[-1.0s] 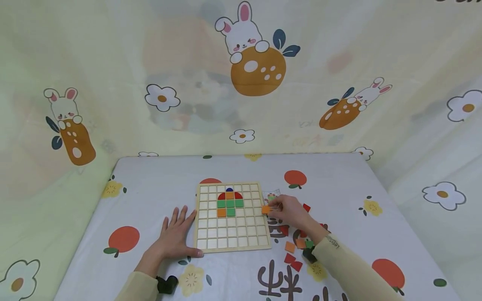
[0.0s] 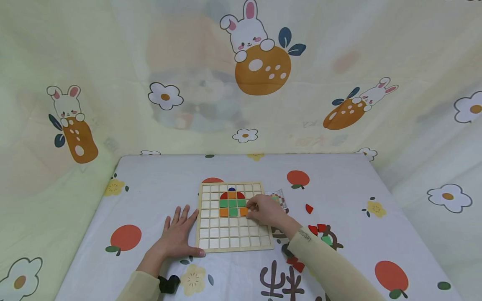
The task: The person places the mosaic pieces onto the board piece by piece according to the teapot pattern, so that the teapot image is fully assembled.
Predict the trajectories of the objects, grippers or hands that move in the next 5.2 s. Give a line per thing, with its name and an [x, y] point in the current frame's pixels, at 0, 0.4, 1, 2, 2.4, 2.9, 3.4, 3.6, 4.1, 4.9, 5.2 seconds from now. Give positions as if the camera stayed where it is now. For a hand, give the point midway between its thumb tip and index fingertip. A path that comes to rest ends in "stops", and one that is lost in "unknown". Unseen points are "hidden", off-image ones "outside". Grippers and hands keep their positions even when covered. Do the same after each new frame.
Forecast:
right hand: [254, 210] [252, 211] [252, 211] [252, 210] [250, 210] [243, 211] [247, 208] [254, 206] [287, 205] [334, 236] [334, 238]

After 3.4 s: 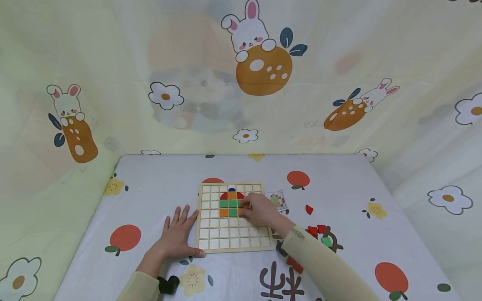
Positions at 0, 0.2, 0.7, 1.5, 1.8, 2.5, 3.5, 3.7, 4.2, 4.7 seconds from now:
green square tile: [328, 242] [328, 242] [328, 242] [328, 242] [328, 242] [325, 236] [260, 222] [253, 221] [246, 221] [244, 221]
right hand: [247, 208] [254, 207] [288, 206] [334, 237] [334, 239] [332, 234] [269, 220] [263, 219] [255, 219] [253, 220]

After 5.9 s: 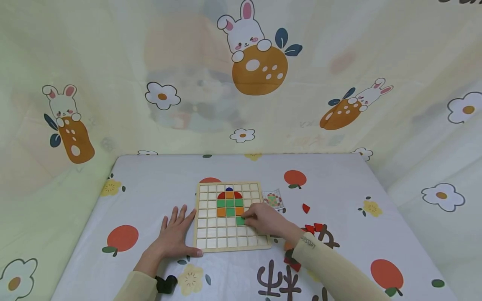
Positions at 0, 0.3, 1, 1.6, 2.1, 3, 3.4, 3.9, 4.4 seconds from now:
green square tile: [310, 245] [310, 245] [310, 245] [310, 245] [310, 245] [309, 243] [311, 242] [298, 231] [257, 223]
right hand: [251, 218] [260, 216] [300, 226] [317, 242] [316, 243] [316, 242] [317, 241] [305, 231] [266, 222]

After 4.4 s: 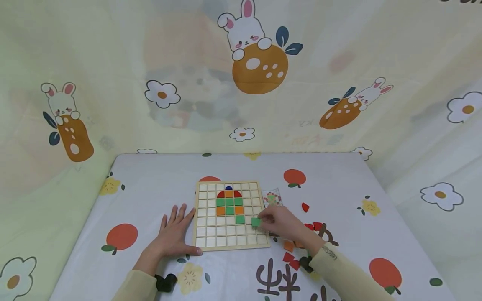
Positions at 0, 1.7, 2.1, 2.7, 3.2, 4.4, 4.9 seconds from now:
green square tile: [257, 222] [222, 220] stops
right hand: [265, 221] [232, 219] [231, 218] [233, 217] [249, 214] [318, 240] [320, 252]

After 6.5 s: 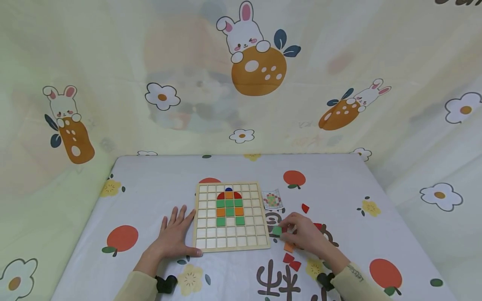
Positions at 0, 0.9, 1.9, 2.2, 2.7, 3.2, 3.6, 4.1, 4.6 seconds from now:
green square tile: [277, 231] [238, 231] [233, 231] stops
right hand: [286, 230] [248, 229] [242, 229] [241, 228] [241, 228] [251, 223] [282, 221] [317, 233] [329, 250]

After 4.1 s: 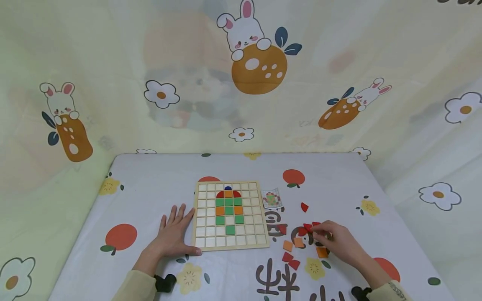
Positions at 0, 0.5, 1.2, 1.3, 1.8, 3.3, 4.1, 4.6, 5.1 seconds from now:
orange square tile: [322, 252] [322, 252] [321, 250] [320, 249] [302, 238] [248, 229] [242, 229] stops
right hand: [316, 232] [328, 249] [328, 247] [326, 246] [309, 236] [256, 227] [252, 227] stops

